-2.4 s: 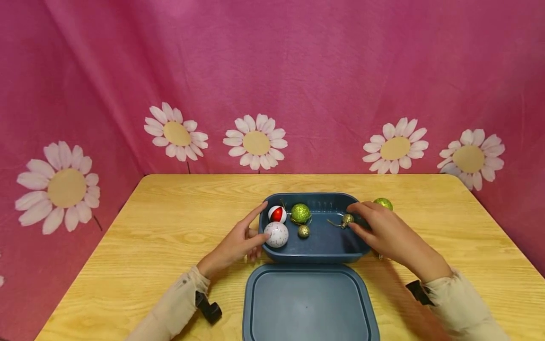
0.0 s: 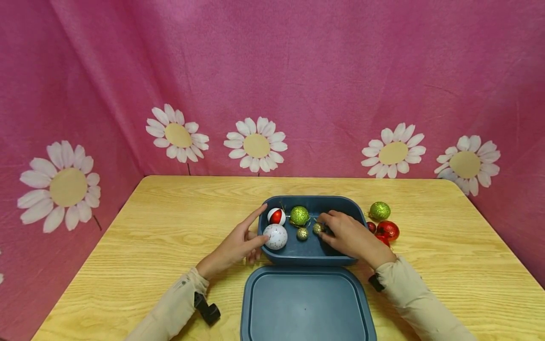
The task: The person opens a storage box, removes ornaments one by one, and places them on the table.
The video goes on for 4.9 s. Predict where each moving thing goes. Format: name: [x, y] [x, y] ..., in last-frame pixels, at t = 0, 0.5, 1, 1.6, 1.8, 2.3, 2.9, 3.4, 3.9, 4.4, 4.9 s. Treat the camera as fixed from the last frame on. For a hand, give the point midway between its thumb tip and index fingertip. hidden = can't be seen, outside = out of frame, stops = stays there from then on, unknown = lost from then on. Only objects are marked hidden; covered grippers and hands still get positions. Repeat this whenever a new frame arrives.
small gold glitter ornament: [318, 228] [322, 226] [337, 212] [356, 202] [360, 201] [365, 201] [373, 206] [374, 213] [372, 215] stops
right hand: [321, 227] [324, 225] [337, 212] [355, 205] [359, 204] [364, 204] [371, 207] [371, 215] [362, 208] [328, 216] [312, 232]

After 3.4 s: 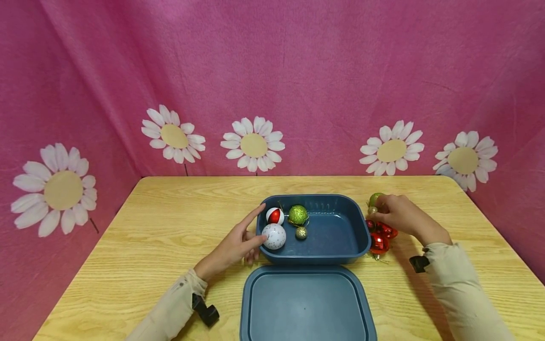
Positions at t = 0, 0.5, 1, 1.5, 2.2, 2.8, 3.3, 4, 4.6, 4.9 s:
small gold glitter ornament: [301, 233] [301, 233] [301, 233] [301, 233] [297, 230] [300, 229] [302, 234] [313, 239] stops
right hand: [370, 213] [361, 207] [326, 215] [310, 231] [303, 233] [305, 235] [305, 236] [309, 238] stops

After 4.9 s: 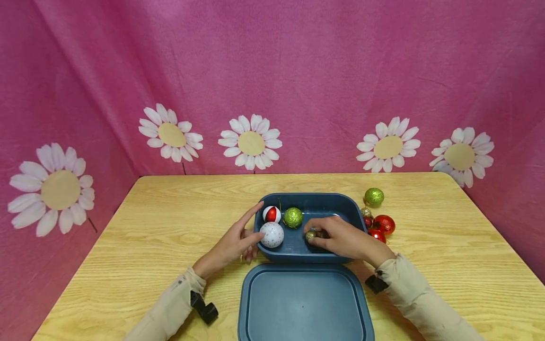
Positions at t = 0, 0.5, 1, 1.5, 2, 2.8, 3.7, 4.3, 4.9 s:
small gold glitter ornament: [312, 236] [312, 236] [314, 233] [340, 205] [368, 196] [374, 210] stops
right hand: [307, 235] [307, 235] [310, 231] [337, 206] [364, 197] [375, 207] [307, 224] [293, 243] [299, 223]

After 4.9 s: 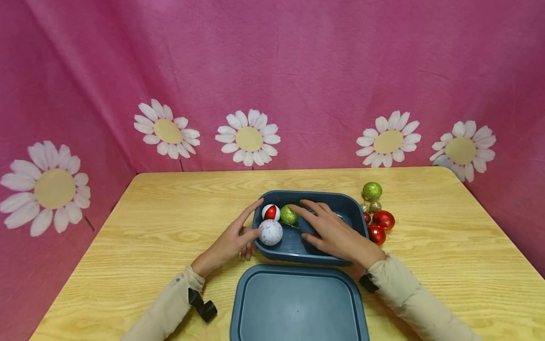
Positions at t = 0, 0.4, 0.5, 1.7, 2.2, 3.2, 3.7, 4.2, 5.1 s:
green glitter ornament: [290, 214] [300, 224] [303, 227] [330, 204] [332, 206] [330, 210] [325, 215] stops
right hand: [298, 219] [301, 229] [304, 229] [326, 202] [328, 203] [325, 208] [321, 212] stops

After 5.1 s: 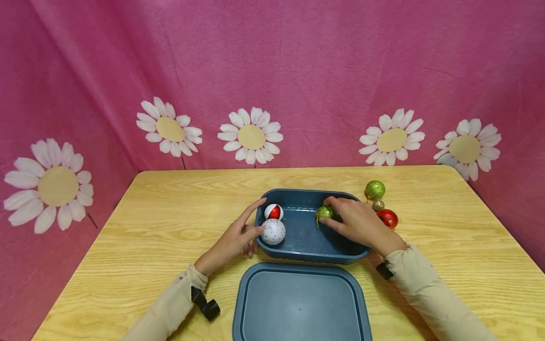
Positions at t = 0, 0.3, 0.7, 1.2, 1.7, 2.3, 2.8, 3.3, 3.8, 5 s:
green glitter ornament: [326, 215] [326, 215] [326, 215] [326, 215] [339, 198] [395, 194] [397, 208] [399, 213] stops
white speckled ornament: [272, 232] [272, 232] [272, 232] [272, 232] [272, 232] [272, 232] [272, 232] [272, 232] [272, 232] [308, 206]
right hand: [324, 211] [324, 211] [324, 210] [324, 210] [335, 197] [389, 192] [390, 203] [388, 198] [292, 218] [308, 206]

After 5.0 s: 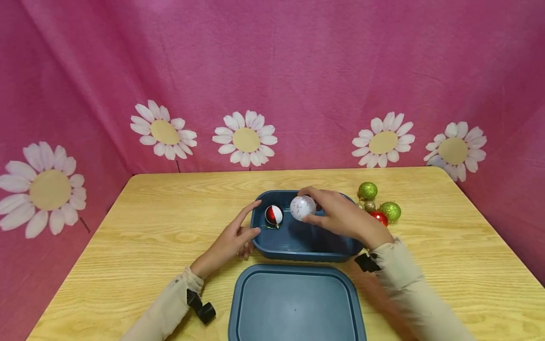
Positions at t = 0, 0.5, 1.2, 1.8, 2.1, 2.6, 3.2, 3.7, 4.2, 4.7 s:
white speckled ornament: [302, 207] [336, 189] [369, 177] [390, 182] [388, 193] stops
right hand: [302, 207] [335, 188] [365, 176] [386, 179] [384, 190] [380, 192] [358, 186] [326, 195] [295, 208] [277, 217]

